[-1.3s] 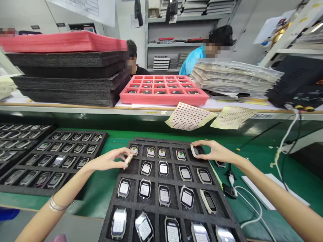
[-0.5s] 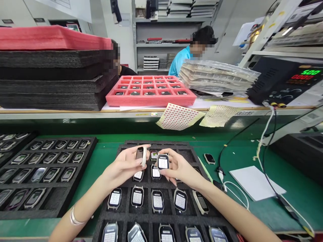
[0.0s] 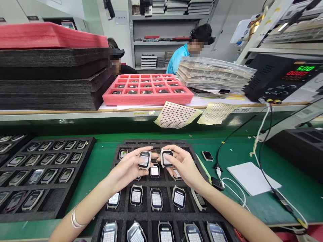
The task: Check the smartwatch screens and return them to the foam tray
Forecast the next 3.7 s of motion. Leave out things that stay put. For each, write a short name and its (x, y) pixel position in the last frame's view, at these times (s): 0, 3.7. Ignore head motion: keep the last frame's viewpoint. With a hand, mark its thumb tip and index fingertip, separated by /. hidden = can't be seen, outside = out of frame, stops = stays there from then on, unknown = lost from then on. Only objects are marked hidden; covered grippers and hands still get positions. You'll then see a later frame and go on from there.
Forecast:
silver smartwatch: (144, 159) (132, 181)
silver smartwatch: (167, 159) (177, 158)
left hand: (145, 159)/(152, 147) (124, 197)/(121, 154)
right hand: (165, 154)/(162, 150) (178, 168)/(171, 141)

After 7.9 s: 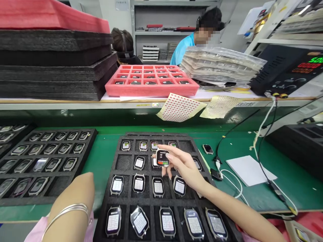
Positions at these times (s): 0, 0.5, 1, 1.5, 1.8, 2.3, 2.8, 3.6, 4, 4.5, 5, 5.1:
silver smartwatch: hidden hidden (121, 142) (133, 144) (135, 144) (139, 146) (140, 148) (135, 156) (124, 165) (124, 164) stops
silver smartwatch: (163, 158) (162, 156) (164, 154) (165, 152) (164, 152) (167, 153) (167, 156) (181, 142) (186, 146) stops
silver smartwatch: (139, 163) (139, 163) (139, 163) (139, 163) (139, 163) (139, 163) (139, 163) (139, 163) (139, 163) (140, 163) (140, 162) (139, 155)
silver smartwatch: (197, 164) (197, 164) (197, 164) (197, 164) (197, 164) (197, 164) (197, 164) (197, 164) (197, 164) (195, 163) (197, 163) (204, 157)
right hand: (166, 153)/(158, 145) (166, 153)/(157, 144) (168, 151)/(160, 142) (169, 148)/(162, 141) (168, 154)/(161, 141) (168, 159)/(162, 142) (169, 158)/(162, 144) (179, 149)/(178, 137) (189, 150)/(185, 139) (198, 168)/(190, 159) (199, 168)/(192, 156) (204, 164)/(196, 149)

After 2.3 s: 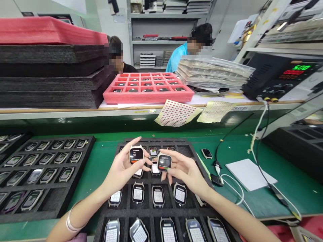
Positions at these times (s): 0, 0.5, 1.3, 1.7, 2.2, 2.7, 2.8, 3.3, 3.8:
silver smartwatch: (136, 155) (138, 157) (133, 165) (122, 174) (121, 173) stops
silver smartwatch: (165, 162) (164, 165) (179, 149) (184, 152) stops
silver smartwatch: (138, 173) (138, 173) (138, 173) (138, 173) (138, 171) (138, 170) (136, 163) (142, 158) (150, 165)
silver smartwatch: (194, 171) (194, 171) (194, 171) (194, 171) (193, 170) (195, 170) (201, 165) (171, 163) (176, 164)
left hand: (145, 158)/(142, 137) (146, 154)/(147, 142) (140, 171)/(134, 145) (126, 178)/(125, 168) (135, 175)/(139, 168) (138, 176)/(140, 165) (136, 171)/(139, 157) (147, 169)/(149, 151) (153, 173)/(155, 153)
right hand: (166, 167)/(159, 150) (167, 166)/(160, 152) (178, 156)/(176, 143) (187, 156)/(183, 145) (197, 174)/(189, 166) (198, 175)/(190, 162) (202, 171)/(194, 155) (165, 172)/(163, 151) (173, 159)/(168, 152)

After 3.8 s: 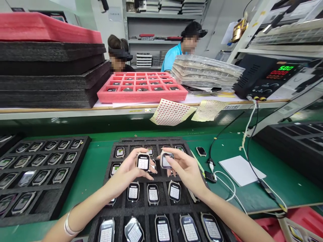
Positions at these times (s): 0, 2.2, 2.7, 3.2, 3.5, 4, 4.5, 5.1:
silver smartwatch: (143, 162) hidden hidden (108, 164) (140, 157) (139, 159) (140, 158) (138, 156)
silver smartwatch: (167, 160) hidden (255, 177) (164, 158) (166, 160) (163, 162) (165, 164) (162, 165)

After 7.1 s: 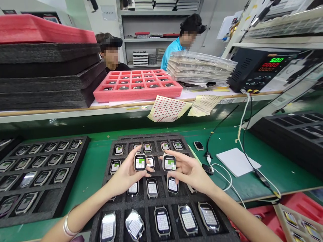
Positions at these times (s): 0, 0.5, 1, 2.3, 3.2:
silver smartwatch: (140, 162) (135, 166) hidden hidden hidden
silver smartwatch: (170, 163) (183, 161) hidden hidden hidden
silver smartwatch: (150, 162) (150, 162) (152, 163) (143, 155) (141, 158)
silver smartwatch: hidden (170, 162) (170, 162) (162, 150) (167, 154)
left hand: (147, 170)/(143, 145) (140, 172)/(140, 158) (151, 168)/(152, 158) (146, 161)/(148, 146) (145, 161)/(148, 143)
right hand: (170, 172)/(165, 149) (186, 164)/(180, 155) (173, 168)/(167, 159) (159, 157)/(158, 140) (167, 150)/(162, 144)

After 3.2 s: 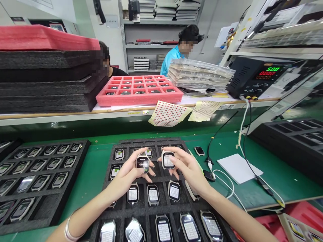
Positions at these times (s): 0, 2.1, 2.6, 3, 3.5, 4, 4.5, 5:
silver smartwatch: (143, 164) hidden hidden hidden (137, 160) stops
silver smartwatch: (168, 160) hidden (192, 155) (157, 157) (161, 159) stops

